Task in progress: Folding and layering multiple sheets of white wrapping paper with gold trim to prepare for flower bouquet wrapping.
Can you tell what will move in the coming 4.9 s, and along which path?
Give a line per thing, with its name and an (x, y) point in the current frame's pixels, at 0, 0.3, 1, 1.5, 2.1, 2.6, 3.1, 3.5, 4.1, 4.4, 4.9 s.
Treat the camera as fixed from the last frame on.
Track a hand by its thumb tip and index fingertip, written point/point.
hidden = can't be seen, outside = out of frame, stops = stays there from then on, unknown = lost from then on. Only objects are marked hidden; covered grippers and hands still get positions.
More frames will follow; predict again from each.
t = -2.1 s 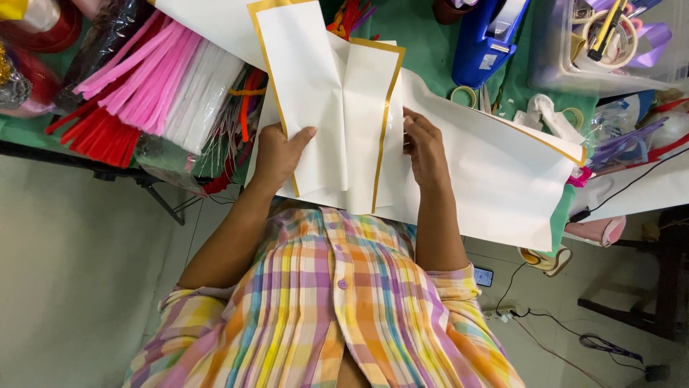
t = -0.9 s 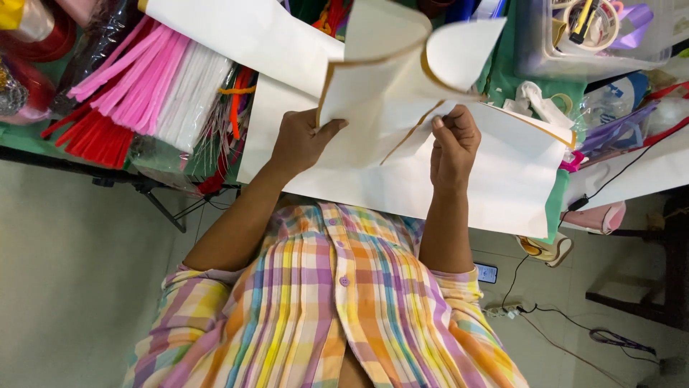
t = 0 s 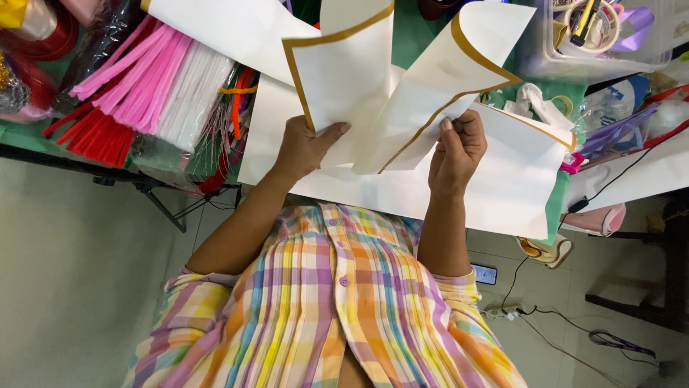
folded white paper with gold trim: (344, 86) (347, 94) (317, 81) (310, 77) (305, 81) (317, 90) (337, 99) (346, 99) (342, 101) (340, 101) (333, 94)
folded white paper with gold trim: (441, 88) (437, 91) (437, 88) (441, 86) (420, 97) (404, 105) stops
left hand: (346, 125)/(343, 131) (354, 128)/(352, 130) (339, 118)/(338, 113) (329, 114)/(325, 106) (322, 113)/(316, 106) (316, 114)/(303, 107) (348, 131)/(352, 118) (339, 119)/(355, 131) (339, 120)/(342, 136) (342, 113)/(343, 130) (325, 109)/(331, 122)
right hand: (447, 121)/(449, 117) (443, 122)/(446, 118) (445, 121)/(447, 116) (453, 122)/(455, 117) (440, 115)/(440, 107) (407, 126)/(419, 98) (367, 129)/(369, 103) (364, 131)/(369, 104) (345, 144)/(354, 115) (344, 147)/(353, 115) (421, 133)/(434, 112)

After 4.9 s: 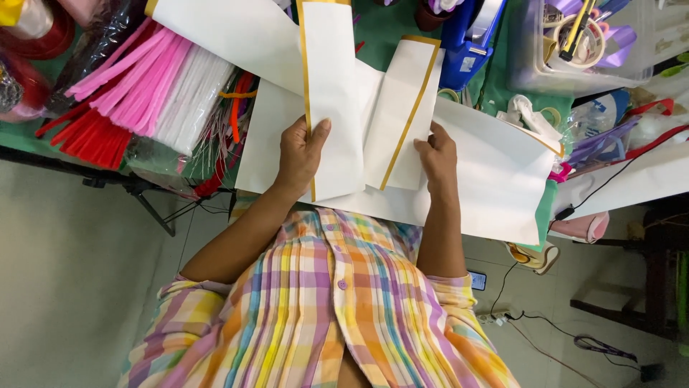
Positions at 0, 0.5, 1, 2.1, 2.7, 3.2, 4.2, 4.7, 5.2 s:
folded white paper with gold trim: (333, 99) (325, 96) (335, 105) (332, 105) (314, 106) (319, 116) (350, 65) stops
folded white paper with gold trim: (403, 112) (392, 106) (397, 109) (397, 109) (389, 107) (399, 97) (418, 66) stops
left hand: (325, 113)/(330, 127) (316, 114)/(324, 118) (320, 129)/(326, 124) (336, 127)/(334, 123) (310, 116)/(309, 118) (315, 124)/(311, 124) (350, 74)/(340, 87) (340, 74)/(340, 75) (337, 84)/(339, 85)
right hand: (416, 139)/(429, 119) (367, 145)/(374, 123) (380, 122)/(333, 120) (339, 150)/(334, 139) (414, 121)/(421, 106) (417, 131)/(424, 113) (429, 109)/(441, 92) (432, 107)/(445, 91) (430, 112)/(441, 98)

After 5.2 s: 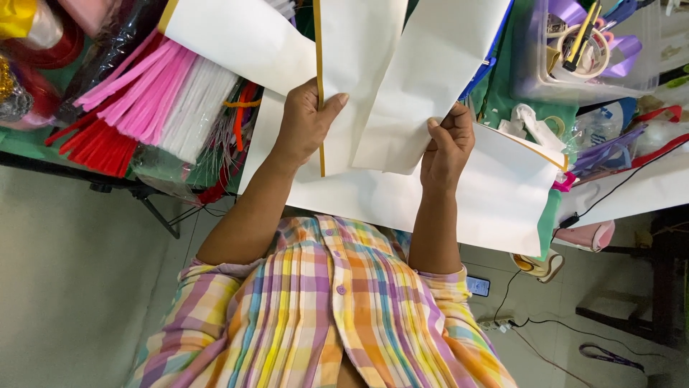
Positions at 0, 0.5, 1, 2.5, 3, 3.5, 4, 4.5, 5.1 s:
folded white paper with gold trim: (353, 75) (375, 81) (366, 76) (328, 70) (334, 78) (334, 81) (340, 88) (347, 94) (351, 90)
folded white paper with gold trim: (426, 78) (449, 91) (448, 117) (477, 83) (478, 85) (482, 85) (447, 89) (420, 90) (425, 87)
left hand: (341, 97)/(344, 98) (349, 106)/(345, 118) (347, 104)/(351, 87) (327, 93)/(327, 77) (339, 96)/(339, 82) (340, 101)/(339, 85) (337, 103)/(337, 91) (342, 108)/(343, 99) (342, 114)/(344, 104)
right hand: (433, 124)/(445, 110) (431, 130)/(440, 118) (432, 131)/(446, 113) (468, 137)/(478, 128) (463, 138)/(475, 129) (466, 138)/(477, 129) (450, 136)/(458, 123) (421, 140)/(428, 124) (421, 144)/(426, 131)

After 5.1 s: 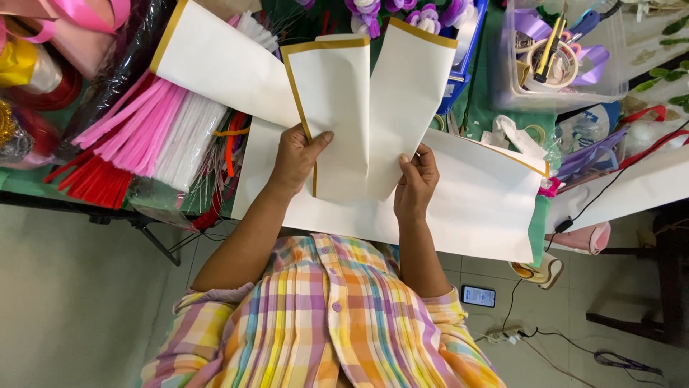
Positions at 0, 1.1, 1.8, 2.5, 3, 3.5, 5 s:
folded white paper with gold trim: (335, 113) (332, 117) (311, 107) (330, 121) (330, 136) stops
folded white paper with gold trim: (404, 106) (409, 116) (409, 110) (386, 118) (377, 132) stops
left hand: (327, 135)/(329, 126) (330, 139)/(333, 132) (310, 126)/(309, 116) (327, 134)/(325, 125) (321, 145)/(318, 142) stops
right hand: (405, 159)/(410, 147) (408, 162)/(412, 157) (417, 153)/(418, 143) (399, 154)/(397, 141) (390, 157)/(386, 144) (387, 157)/(385, 144) (392, 159)/(403, 134)

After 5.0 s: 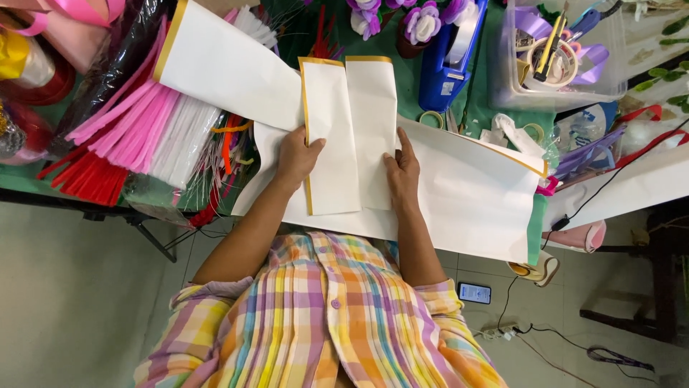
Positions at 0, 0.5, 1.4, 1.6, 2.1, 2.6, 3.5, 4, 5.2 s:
folded white paper with gold trim: (329, 136) (331, 136) (330, 127) (331, 122) (317, 127) (319, 118) (346, 133) (360, 146) (343, 140)
folded white paper with gold trim: (372, 131) (376, 131) (383, 124) (381, 116) (386, 138) (400, 120) (417, 122) (437, 99) (475, 88)
left hand: (323, 140)/(317, 141) (322, 141)/(317, 141) (323, 137)/(321, 133) (335, 133)/(335, 124) (324, 143)/(326, 126) (324, 142)/(323, 126) (339, 149)/(342, 144) (340, 160)/(345, 158) (336, 145)/(318, 164)
right hand: (391, 157)/(403, 131) (393, 156)/(424, 128) (397, 156)/(405, 134) (399, 158)/(404, 138) (408, 173)/(411, 163) (410, 163)/(416, 151) (411, 173)/(414, 171) (428, 157)/(455, 134) (459, 154)/(461, 137)

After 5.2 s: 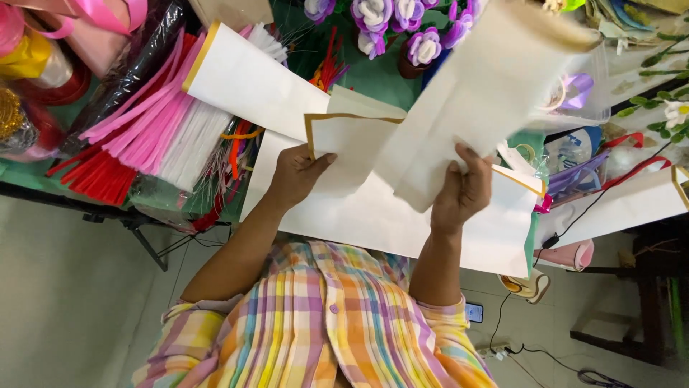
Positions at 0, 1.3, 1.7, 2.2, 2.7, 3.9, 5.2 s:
folded white paper with gold trim: (349, 147) (331, 136) (310, 116) (311, 119) (306, 117) (315, 118) (334, 129)
folded white paper with gold trim: (474, 102) (393, 131) (440, 119) (420, 122) (455, 111) (431, 121) (412, 129)
left hand: (342, 150)/(324, 168) (332, 157)/(334, 145) (315, 139)/(317, 128) (312, 131)/(309, 119) (308, 131)/(305, 119) (318, 137)/(319, 127) (328, 149)/(331, 141)
right hand: (457, 163)/(460, 147) (397, 170)/(406, 146) (434, 162)/(440, 155) (420, 159)/(424, 147) (451, 150)/(459, 139) (429, 159)/(436, 149) (415, 170)/(416, 160)

